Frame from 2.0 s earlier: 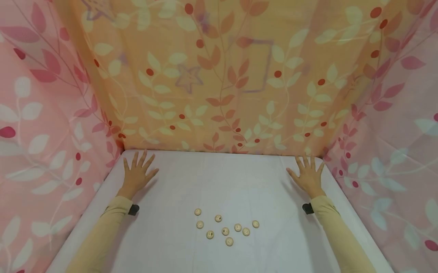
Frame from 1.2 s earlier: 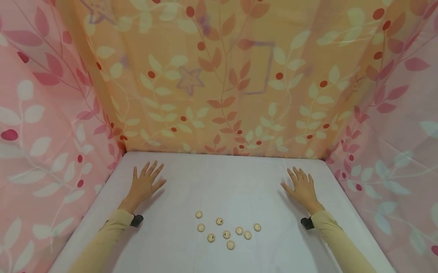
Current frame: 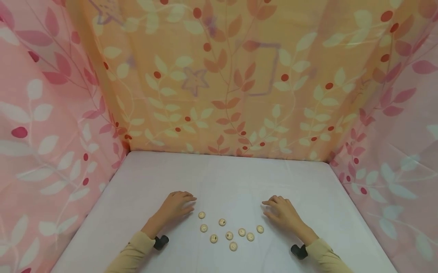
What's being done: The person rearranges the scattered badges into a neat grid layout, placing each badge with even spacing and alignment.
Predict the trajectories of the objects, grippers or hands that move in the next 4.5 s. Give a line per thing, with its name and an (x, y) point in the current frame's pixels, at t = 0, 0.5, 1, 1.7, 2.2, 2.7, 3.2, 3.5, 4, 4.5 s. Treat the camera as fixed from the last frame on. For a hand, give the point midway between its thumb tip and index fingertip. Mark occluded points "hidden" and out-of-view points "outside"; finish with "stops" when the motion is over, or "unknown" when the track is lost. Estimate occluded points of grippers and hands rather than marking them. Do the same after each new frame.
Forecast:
round cream badge: (201, 215) (201, 215) (201, 214) (201, 213) (201, 202) (202, 192) (204, 184) stops
left hand: (193, 206) (200, 213) (203, 216) (202, 215) (201, 205) (203, 193) (205, 185) stops
right hand: (263, 210) (258, 223) (259, 231) stops

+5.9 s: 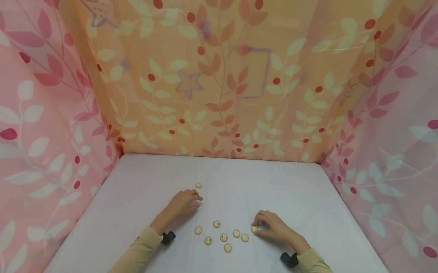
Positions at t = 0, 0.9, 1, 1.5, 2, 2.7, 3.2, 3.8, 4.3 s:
round cream badge: (198, 230) (199, 229) (199, 229) (199, 231) (199, 232) (195, 222) (192, 207) (188, 195) (187, 190)
left hand: (199, 205) (200, 230) (199, 233) (199, 237) (199, 236) (195, 225) (192, 209) (189, 198) (187, 191)

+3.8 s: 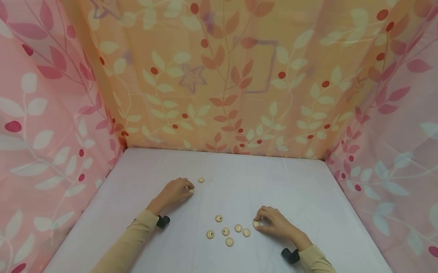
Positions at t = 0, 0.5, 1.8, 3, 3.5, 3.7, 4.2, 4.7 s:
round cream badge: (191, 190) (189, 185) (189, 179) stops
left hand: (192, 193) (190, 186) (189, 180) (191, 190) (196, 202) (198, 205) (202, 216) (209, 230)

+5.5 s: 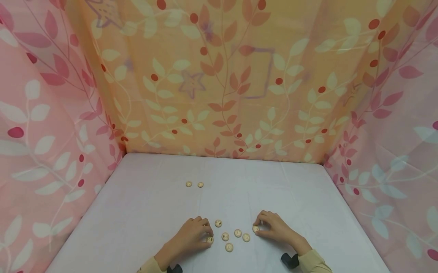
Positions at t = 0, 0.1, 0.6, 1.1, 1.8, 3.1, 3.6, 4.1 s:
round cream badge with dark mark: (210, 240) (210, 240) (206, 231) (194, 216) (181, 201) (177, 183) stops
left hand: (211, 244) (211, 244) (207, 233) (194, 218) (181, 204) (177, 185) stops

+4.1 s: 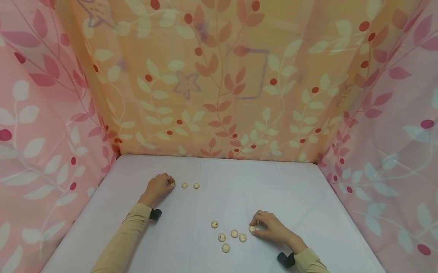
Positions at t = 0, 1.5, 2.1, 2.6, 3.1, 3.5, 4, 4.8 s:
round cream badge with dark mark: (214, 224) (214, 224) (214, 224) (214, 224) (215, 224) (215, 224) (213, 222) (200, 202)
left hand: (172, 186) (186, 192) (199, 205) (211, 217) (215, 224) (214, 226) (213, 225) (199, 205)

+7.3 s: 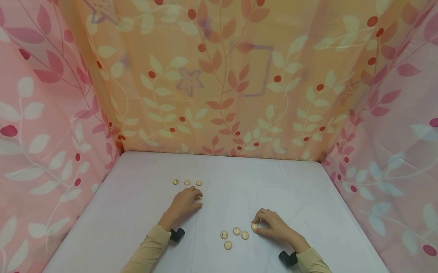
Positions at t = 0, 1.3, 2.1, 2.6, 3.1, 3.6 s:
round cream badge with dark mark: (224, 234) (224, 234) (225, 234) (224, 234) (215, 224) (199, 209)
left hand: (201, 202) (223, 233) (226, 237) (225, 237) (215, 226) (198, 212)

